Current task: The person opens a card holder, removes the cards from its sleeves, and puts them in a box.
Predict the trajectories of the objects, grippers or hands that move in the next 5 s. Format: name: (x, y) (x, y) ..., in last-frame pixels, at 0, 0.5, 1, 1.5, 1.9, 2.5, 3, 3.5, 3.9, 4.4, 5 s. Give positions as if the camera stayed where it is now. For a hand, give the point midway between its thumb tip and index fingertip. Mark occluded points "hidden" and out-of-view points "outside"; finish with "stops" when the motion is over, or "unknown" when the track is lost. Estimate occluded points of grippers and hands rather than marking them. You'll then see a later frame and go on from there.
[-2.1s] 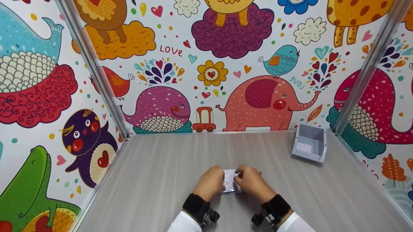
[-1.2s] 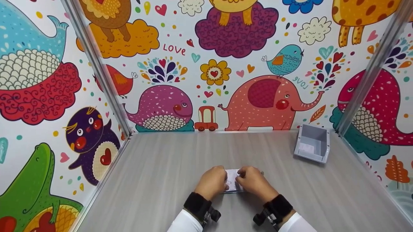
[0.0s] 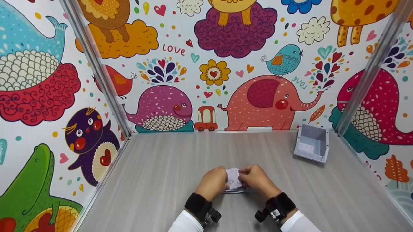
pale pink printed card: (234, 179) (234, 179) (234, 179) (237, 177) (244, 172) (264, 152) (294, 136) (310, 139) (308, 142) (305, 143) hidden
right hand: (238, 179) (237, 181) (237, 181) (242, 180) (248, 174) (268, 155) (296, 139) (313, 141) (311, 144) (304, 148) (304, 151)

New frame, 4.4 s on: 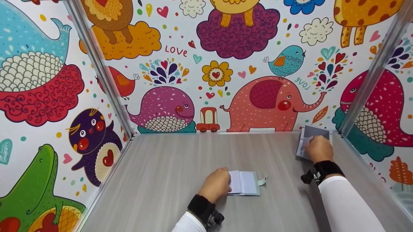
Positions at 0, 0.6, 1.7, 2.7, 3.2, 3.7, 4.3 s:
right hand: (307, 149) (307, 153) (247, 166) (245, 182) (245, 182) (243, 182) (237, 185)

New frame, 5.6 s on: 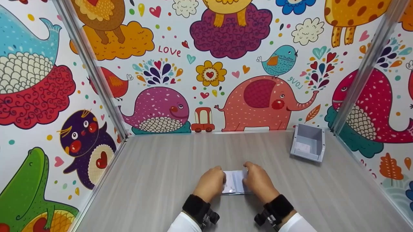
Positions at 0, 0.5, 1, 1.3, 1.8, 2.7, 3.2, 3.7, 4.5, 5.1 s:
mint green card holder: (236, 182) (233, 183) (233, 184) (233, 184) (234, 188) (235, 190) (234, 191) (235, 191) (237, 183) (238, 183)
pale pink printed card: (228, 184) (228, 184) (228, 182) (228, 182) (230, 181) (231, 181) (231, 180) (234, 179) (271, 144) (306, 135)
right hand: (245, 176) (233, 179) (234, 180) (233, 180) (236, 180) (236, 180) (234, 183) (239, 180) (277, 146) (311, 137)

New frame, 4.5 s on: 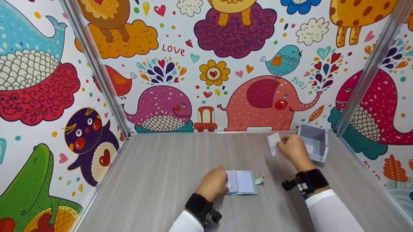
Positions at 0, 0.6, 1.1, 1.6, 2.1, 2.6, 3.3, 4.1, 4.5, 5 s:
pale pink printed card: (274, 144) (310, 135) (315, 138) (305, 141) hidden hidden (306, 149) stops
right hand: (279, 146) (314, 137) (317, 141) (305, 147) (301, 151) (301, 151) (261, 150) (240, 177) (242, 181) (244, 182)

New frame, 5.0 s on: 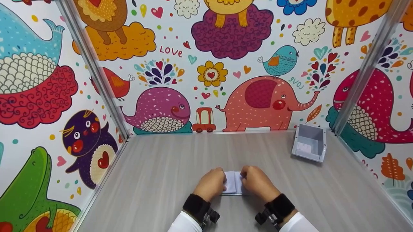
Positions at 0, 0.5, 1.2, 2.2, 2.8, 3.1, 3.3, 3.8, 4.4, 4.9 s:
right hand: (243, 182) (244, 182) (244, 182) (243, 181) (233, 186) (233, 188) (232, 189) (235, 182) (238, 180) (247, 177)

